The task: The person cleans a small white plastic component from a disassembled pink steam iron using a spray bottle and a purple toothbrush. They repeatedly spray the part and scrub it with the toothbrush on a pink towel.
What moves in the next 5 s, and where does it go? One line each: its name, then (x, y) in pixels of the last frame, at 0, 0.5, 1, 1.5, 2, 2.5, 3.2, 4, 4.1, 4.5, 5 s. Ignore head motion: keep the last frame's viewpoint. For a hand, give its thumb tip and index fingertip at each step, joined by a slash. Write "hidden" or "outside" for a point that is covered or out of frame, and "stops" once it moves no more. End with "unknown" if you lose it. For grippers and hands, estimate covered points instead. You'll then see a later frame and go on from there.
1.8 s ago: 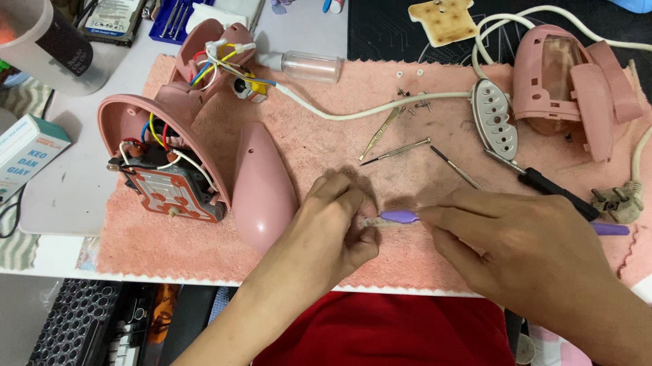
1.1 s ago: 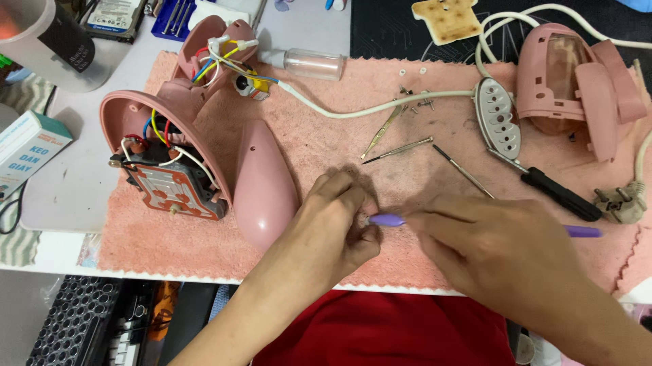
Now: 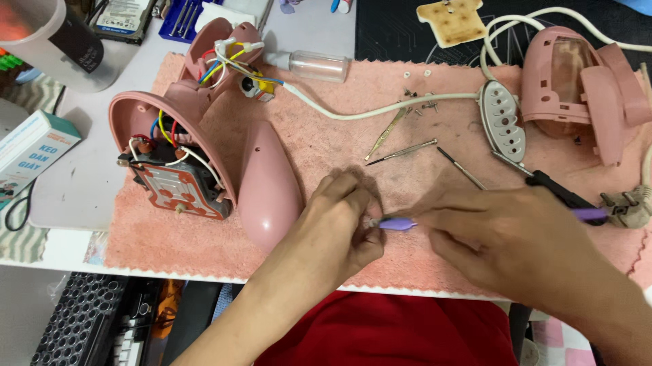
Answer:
purple toothbrush: (398, 224) (389, 225) (382, 223) (380, 220) (390, 218) (390, 221) (401, 222) (413, 208) (429, 195) (401, 223) (394, 224)
small white plastic strip: (374, 224) (367, 224) (373, 224) (378, 224) (384, 224) (381, 224) (377, 224) (404, 223) (405, 222) (376, 223) (372, 225)
left hand: (370, 234)/(368, 226) (370, 233)/(367, 228) (370, 233)/(377, 220) (372, 233)/(379, 216) (365, 233)/(367, 226) (371, 231)/(373, 223) stops
right hand: (424, 229)/(416, 227) (421, 224)/(406, 222) (416, 221)/(402, 220) (418, 216)/(403, 216) (427, 224)/(410, 217) (427, 227)/(413, 219) (435, 226)/(425, 222) (451, 209)/(439, 211) (454, 210)/(460, 209) (431, 233)/(421, 227) (430, 232)/(409, 218)

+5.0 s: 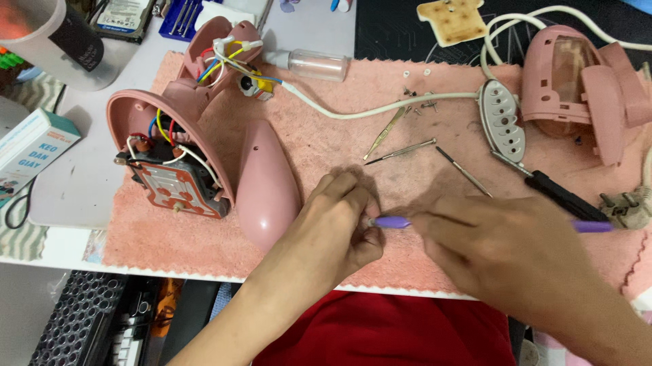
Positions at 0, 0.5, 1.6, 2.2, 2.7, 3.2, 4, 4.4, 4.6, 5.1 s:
purple toothbrush: (393, 222) (408, 219) (399, 221) (416, 202) (397, 224) (399, 221) (391, 224) (408, 221) (414, 215) (405, 220)
small white plastic strip: (371, 223) (379, 221) (374, 221) (403, 221) (373, 221) (374, 222) (370, 222) (380, 222) (385, 222) (379, 223)
right hand: (429, 230)/(408, 216) (442, 225)/(433, 217) (427, 231)/(423, 226) (450, 194)/(444, 195) (427, 228)/(421, 227) (429, 224)/(413, 214) (427, 227)/(417, 226) (439, 226)/(432, 229) (446, 224)/(433, 212) (438, 230)/(429, 221)

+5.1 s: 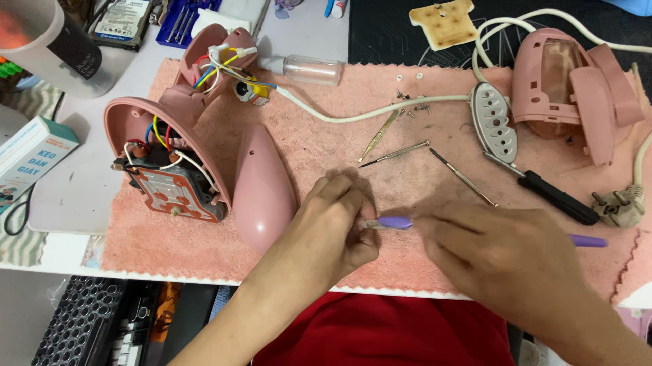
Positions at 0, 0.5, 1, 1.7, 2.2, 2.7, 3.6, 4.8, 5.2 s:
purple toothbrush: (397, 222) (396, 223) (415, 199) (381, 225) (397, 224) (385, 225) (428, 217) (418, 215) (423, 223)
small white plastic strip: (373, 225) (371, 224) (398, 223) (361, 224) (371, 224) (362, 224) (389, 218) stops
left hand: (368, 232)/(370, 224) (369, 232)/(372, 223) (366, 232)/(364, 229) (366, 233)/(362, 228) (366, 232)/(369, 222) (365, 232)/(366, 223) (406, 226)/(403, 217) (397, 228)/(400, 217) (395, 230)/(401, 219)
right hand: (430, 231)/(421, 222) (432, 230)/(428, 229) (448, 204)/(446, 198) (414, 227)/(408, 222) (427, 231)/(414, 222) (419, 229)/(410, 223) (466, 219)/(425, 207) (447, 212)/(443, 216) (455, 225)/(433, 220)

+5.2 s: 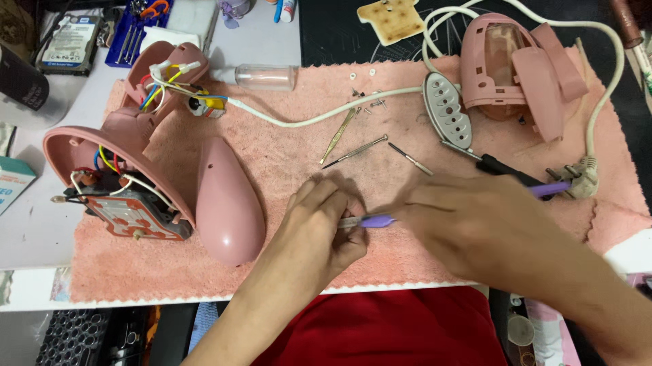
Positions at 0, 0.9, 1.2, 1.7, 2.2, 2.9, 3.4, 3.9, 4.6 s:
purple toothbrush: (380, 221) (388, 212) (384, 221) (389, 216) (398, 220) (394, 215) (396, 221) (405, 222) (388, 221)
small white plastic strip: (350, 222) (355, 221) (353, 220) (355, 221) (360, 221) (358, 220) (358, 220) (364, 220) (353, 221)
right hand: (410, 219)/(390, 216) (424, 206)/(413, 211) (424, 205)/(389, 209) (424, 210)/(414, 212) (426, 215)/(416, 216) (429, 211)/(416, 213) (430, 213)/(424, 221) (431, 214)/(422, 222) (420, 212)/(405, 216)

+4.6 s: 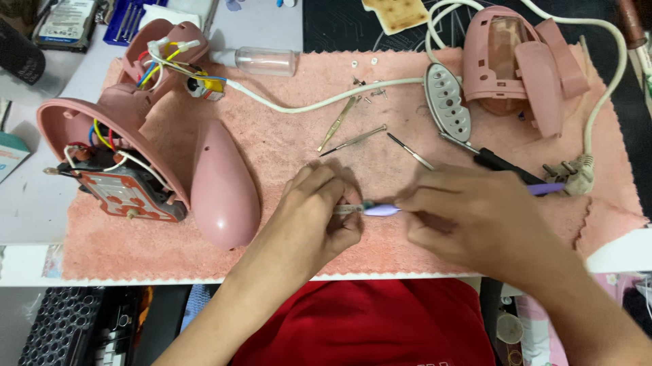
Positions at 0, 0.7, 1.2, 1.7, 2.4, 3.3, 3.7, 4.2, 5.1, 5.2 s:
purple toothbrush: (383, 210) (381, 208) (381, 211) (375, 209) (352, 208) (372, 209) (367, 210) (420, 198) (417, 197) (406, 197)
small white plastic strip: (348, 209) (348, 209) (349, 209) (347, 209) hidden (345, 211) (345, 211) (367, 207) (361, 202) (359, 205)
right hand: (416, 202)/(401, 205) (410, 198)/(397, 200) (405, 204)/(394, 206) (395, 206)/(388, 206) (386, 201)/(376, 205) (392, 211)/(384, 207) (401, 210)/(377, 210) (447, 206)/(432, 195) (451, 198)/(426, 186) (438, 203)/(427, 193)

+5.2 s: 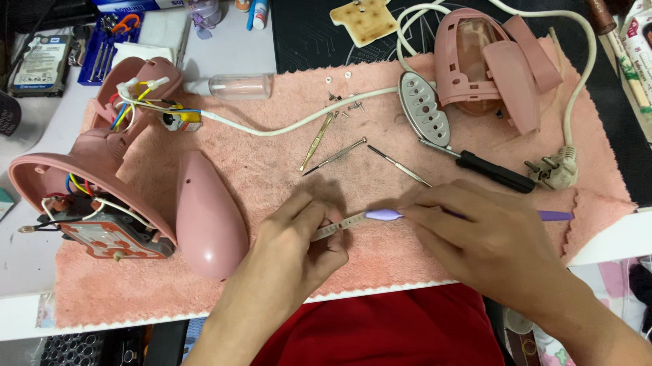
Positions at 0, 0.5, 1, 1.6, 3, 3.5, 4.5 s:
left hand: (345, 237)/(339, 228) (344, 234)/(337, 226) (359, 228)/(359, 218) (362, 227)/(360, 219) (362, 224)/(357, 226) stops

